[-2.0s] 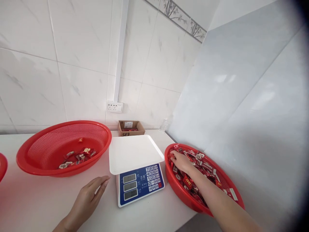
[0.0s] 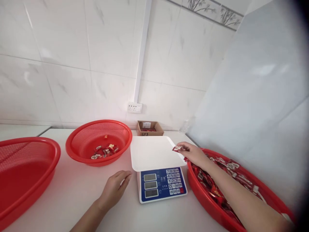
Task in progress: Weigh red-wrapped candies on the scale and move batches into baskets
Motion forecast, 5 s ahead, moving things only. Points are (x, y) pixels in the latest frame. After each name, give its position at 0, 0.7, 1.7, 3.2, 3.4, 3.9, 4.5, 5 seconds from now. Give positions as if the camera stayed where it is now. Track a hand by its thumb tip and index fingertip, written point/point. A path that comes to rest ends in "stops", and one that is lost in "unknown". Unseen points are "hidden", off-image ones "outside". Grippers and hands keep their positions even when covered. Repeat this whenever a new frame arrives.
red candy packet with white logo: (178, 149) (148, 146) stops
red and black wrapped candy: hidden hidden hidden hidden (183, 162) (153, 155) stops
left hand: (129, 176)/(132, 175) (127, 174)/(129, 171) (124, 168)/(122, 158) (126, 172)/(127, 164) (126, 172)/(127, 165) (124, 171)/(126, 164) (126, 173)/(127, 165) (126, 173)/(127, 165)
right hand: (179, 150)/(176, 146) (191, 146)/(191, 148) (214, 170)/(211, 172) (203, 163)/(203, 166) (180, 152)/(179, 155) (174, 148)/(169, 144) (217, 183)/(217, 164) (241, 172)/(233, 165)

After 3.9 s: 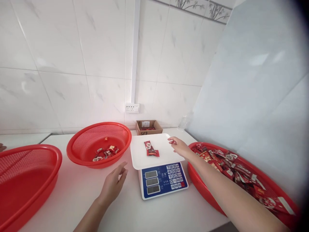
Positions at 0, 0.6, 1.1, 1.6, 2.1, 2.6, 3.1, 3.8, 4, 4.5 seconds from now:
bright red wrapped candy: hidden hidden hidden (177, 141) (156, 145) (156, 145) (155, 147) (159, 145) stops
dark red wrapped candy: hidden hidden hidden (182, 140) (167, 148) (168, 151) stops
right hand: (172, 145)/(168, 141) (216, 175)/(215, 157) (238, 162)/(231, 156) (180, 136)/(178, 132) (164, 135)/(164, 133) (161, 139)/(158, 137) (157, 146)/(152, 147) (214, 154)/(210, 148) (233, 175)/(227, 167) (238, 175)/(237, 175)

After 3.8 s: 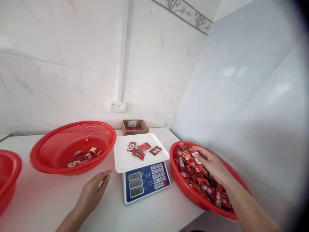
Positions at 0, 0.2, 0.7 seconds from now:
right hand: (194, 154)/(191, 148) (209, 172)/(204, 164) (213, 172)/(212, 172)

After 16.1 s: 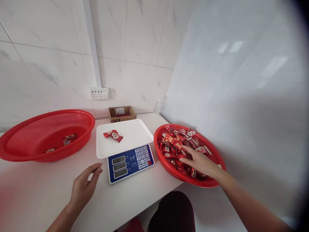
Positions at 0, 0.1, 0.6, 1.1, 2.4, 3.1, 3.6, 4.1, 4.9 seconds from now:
red candy with round white logo: hidden hidden (158, 150) (127, 160) (130, 139) stops
dark red candy with white label: hidden hidden (170, 144) (148, 160) (117, 142) (118, 140) stops
left hand: (99, 170)/(100, 166) (101, 172)/(102, 168) (117, 174)/(120, 167) (126, 161)/(127, 160) (125, 148)/(122, 137) (131, 142)/(129, 131) (87, 154)/(90, 151) (93, 159)/(95, 158) (96, 161)/(98, 160)
right hand: (183, 156)/(180, 146) (181, 156)/(178, 148) (161, 145)/(161, 142) (139, 161)/(140, 159) (126, 136)/(136, 125) (158, 151)/(158, 139) unknown

